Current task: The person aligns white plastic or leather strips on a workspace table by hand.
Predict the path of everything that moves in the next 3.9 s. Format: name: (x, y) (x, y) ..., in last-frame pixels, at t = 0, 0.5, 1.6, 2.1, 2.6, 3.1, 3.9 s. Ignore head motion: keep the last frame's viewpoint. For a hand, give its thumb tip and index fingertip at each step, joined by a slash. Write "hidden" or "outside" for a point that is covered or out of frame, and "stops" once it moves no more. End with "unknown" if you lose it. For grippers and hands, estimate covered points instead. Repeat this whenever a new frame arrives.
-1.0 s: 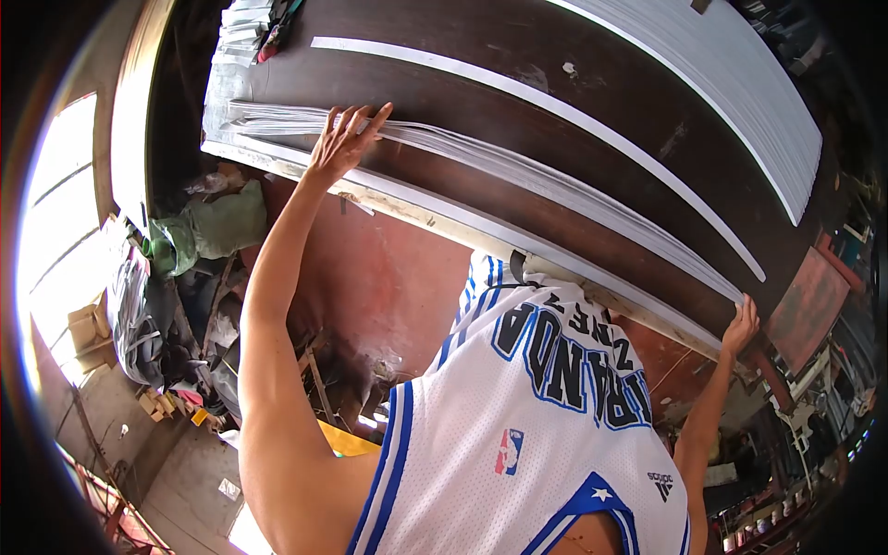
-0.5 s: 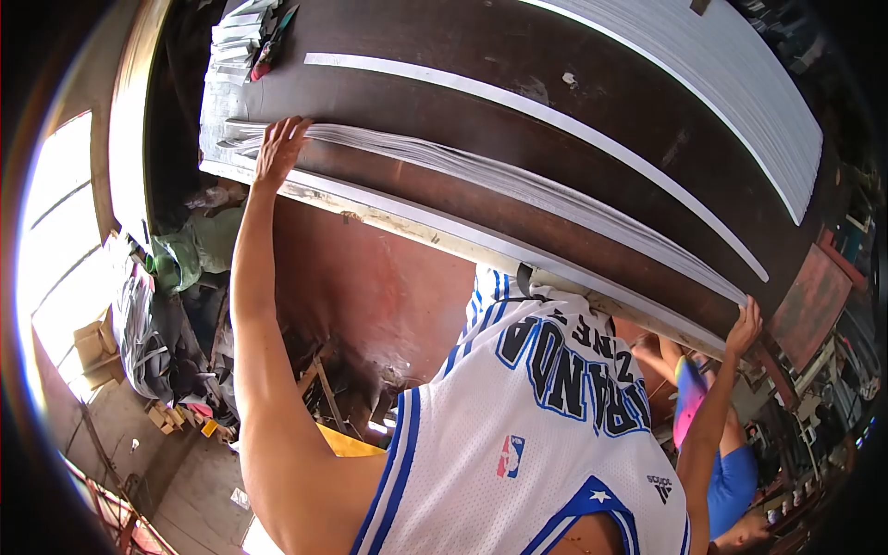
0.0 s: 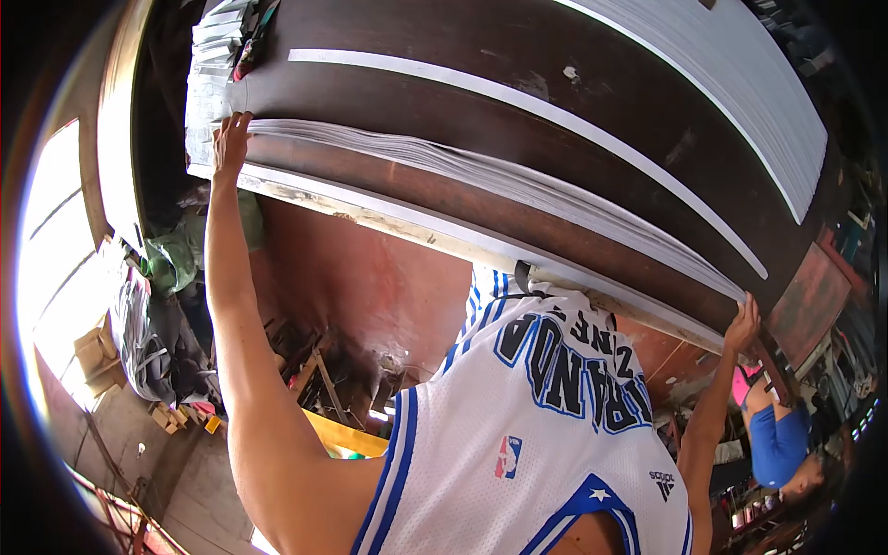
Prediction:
bundle of long white strips: (506, 178) (553, 185) (579, 166) (551, 175) (550, 197) (561, 204) (544, 181)
left hand: (249, 132)/(251, 114) (554, 221)/(592, 177) (474, 139)/(487, 119) (376, 134)/(384, 114) (308, 136)/(316, 114) (288, 132)/(289, 110) (268, 123)/(273, 103)
right hand: (742, 302)/(749, 290) (738, 295)/(744, 283) (715, 250)/(722, 239) (737, 281)/(743, 269) (751, 311)/(757, 300) (755, 316)/(761, 306) (760, 317)/(763, 304)

